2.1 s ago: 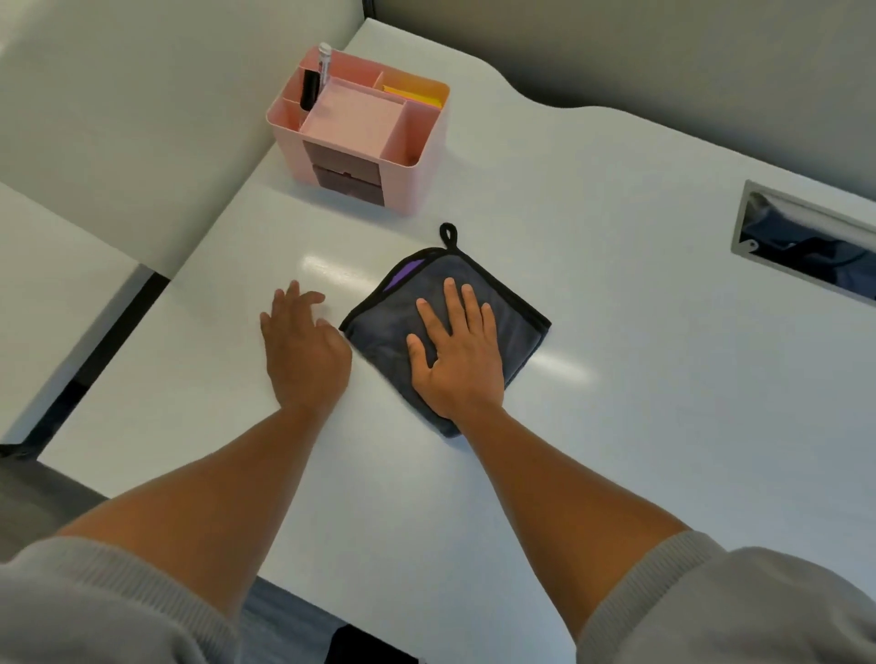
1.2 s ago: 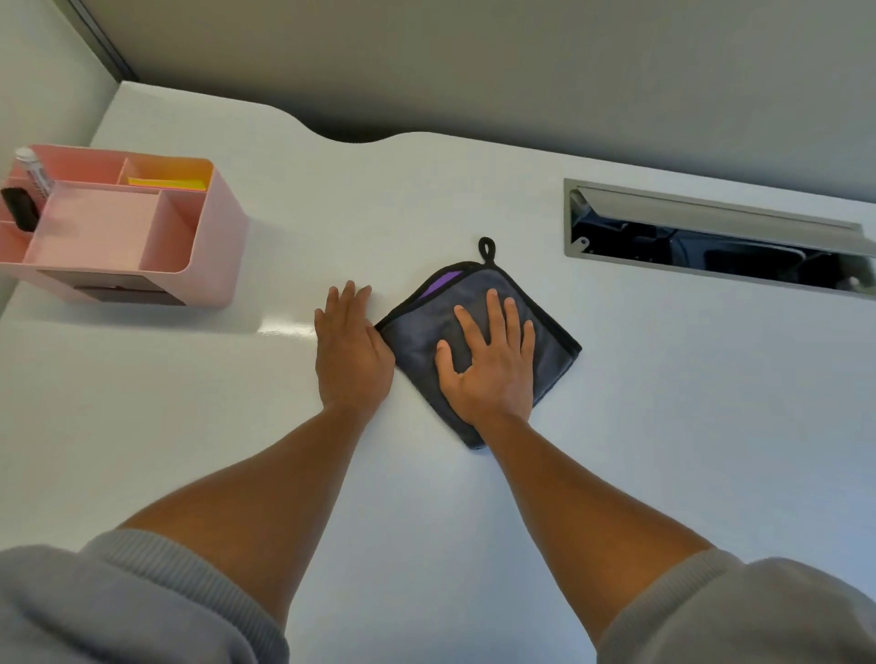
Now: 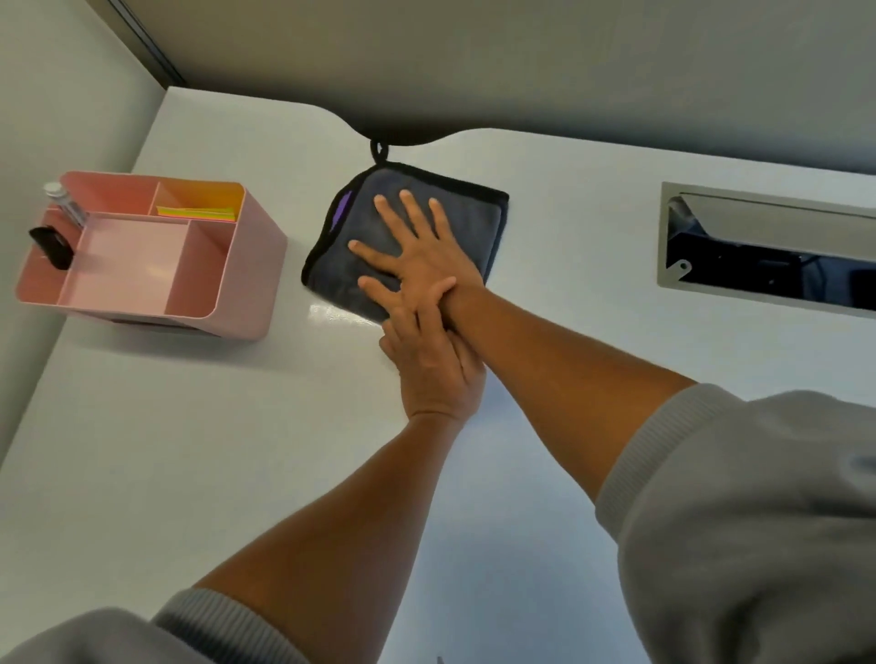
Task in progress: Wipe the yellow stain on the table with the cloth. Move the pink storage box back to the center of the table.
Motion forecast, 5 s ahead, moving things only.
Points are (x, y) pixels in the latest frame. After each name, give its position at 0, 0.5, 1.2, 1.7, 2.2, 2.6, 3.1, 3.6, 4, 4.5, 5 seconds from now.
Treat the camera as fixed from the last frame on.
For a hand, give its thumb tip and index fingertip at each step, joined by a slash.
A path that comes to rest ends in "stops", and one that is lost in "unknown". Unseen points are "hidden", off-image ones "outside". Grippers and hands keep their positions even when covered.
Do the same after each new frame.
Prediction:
dark gray cloth with purple lining: (408, 244) (552, 327) (778, 457) (806, 497) (743, 467) stops
pink storage box: (148, 257) (148, 257) (148, 257) (148, 257) (148, 257) (153, 257) (204, 226) (412, 185) (547, 186) (597, 195) (597, 194)
left hand: (461, 316)/(445, 280) (476, 390)/(448, 342) (498, 411)/(468, 359) (403, 377)/(414, 354) (206, 382)/(216, 383) (139, 346)/(143, 331) (152, 314)/(165, 305) (313, 213)/(316, 214) (476, 196)/(450, 198) (531, 222)/(501, 219) (540, 233)/(512, 217)
right hand: (366, 283)/(356, 238) (483, 310)/(497, 268) (659, 388)/(691, 358) (609, 365)/(642, 345) (261, 301)/(298, 285) (209, 294)/(240, 291) (268, 255)/(294, 256) (497, 227)/(496, 241) (643, 225)/(655, 232) (694, 229)/(700, 241) (705, 232)/(691, 247)

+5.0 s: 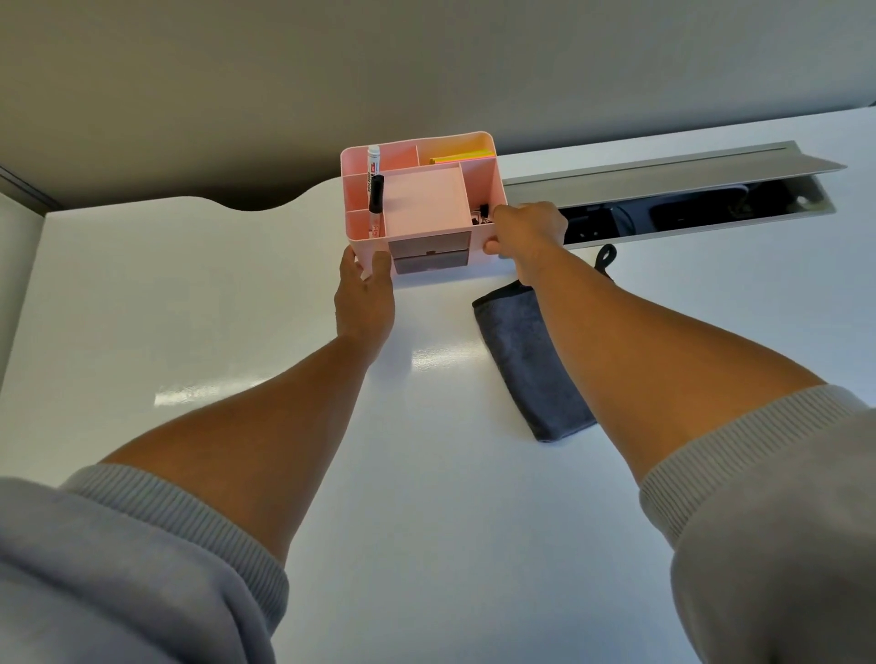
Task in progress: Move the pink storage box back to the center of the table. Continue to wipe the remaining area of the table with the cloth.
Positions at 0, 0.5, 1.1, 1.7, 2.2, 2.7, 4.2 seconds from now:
dark gray cloth with purple lining: (537, 360) (571, 352) (381, 410) (351, 460) (535, 427) (443, 466) (350, 426)
left hand: (380, 244)/(364, 239) (384, 336)/(362, 312) (245, 430)/(226, 392) (280, 477)/(250, 449) (330, 467)/(292, 439) (321, 470)/(290, 436) (322, 473)/(290, 435)
right hand: (502, 209)/(495, 222) (535, 329)/(558, 302) (356, 382)/(373, 342) (330, 442)/(331, 403) (498, 362)/(521, 328) (401, 438)/(398, 393) (316, 411)/(317, 370)

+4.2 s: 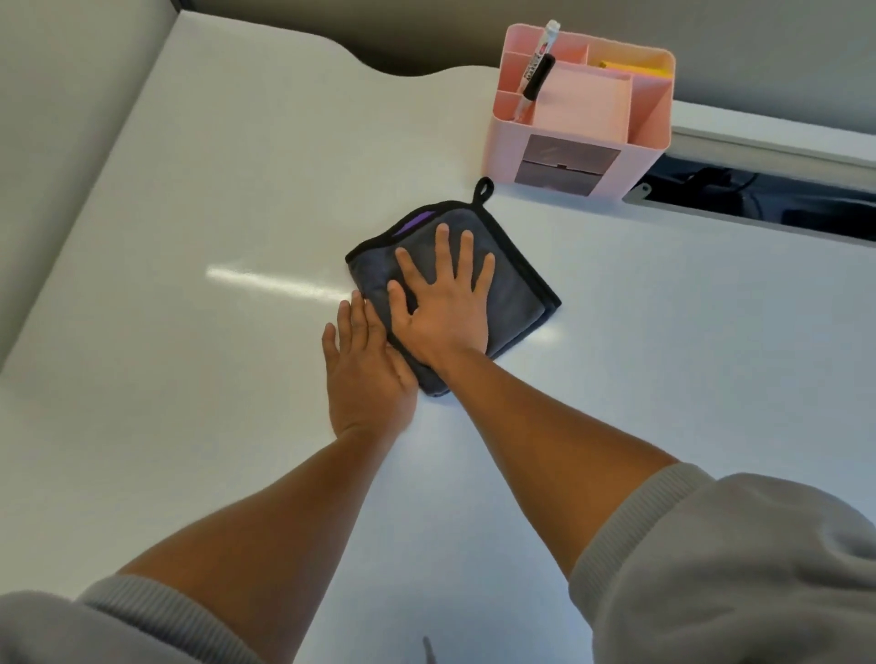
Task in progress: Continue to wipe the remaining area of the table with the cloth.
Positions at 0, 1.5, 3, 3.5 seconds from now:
dark gray cloth with purple lining: (453, 292) (622, 343) (827, 283) (806, 309)
left hand: (390, 342)/(366, 298) (565, 306)/(536, 304) (788, 243)/(764, 254) (744, 285)/(714, 283)
right hand: (400, 284)/(408, 248) (673, 337)/(698, 317) outside (874, 327)/outside

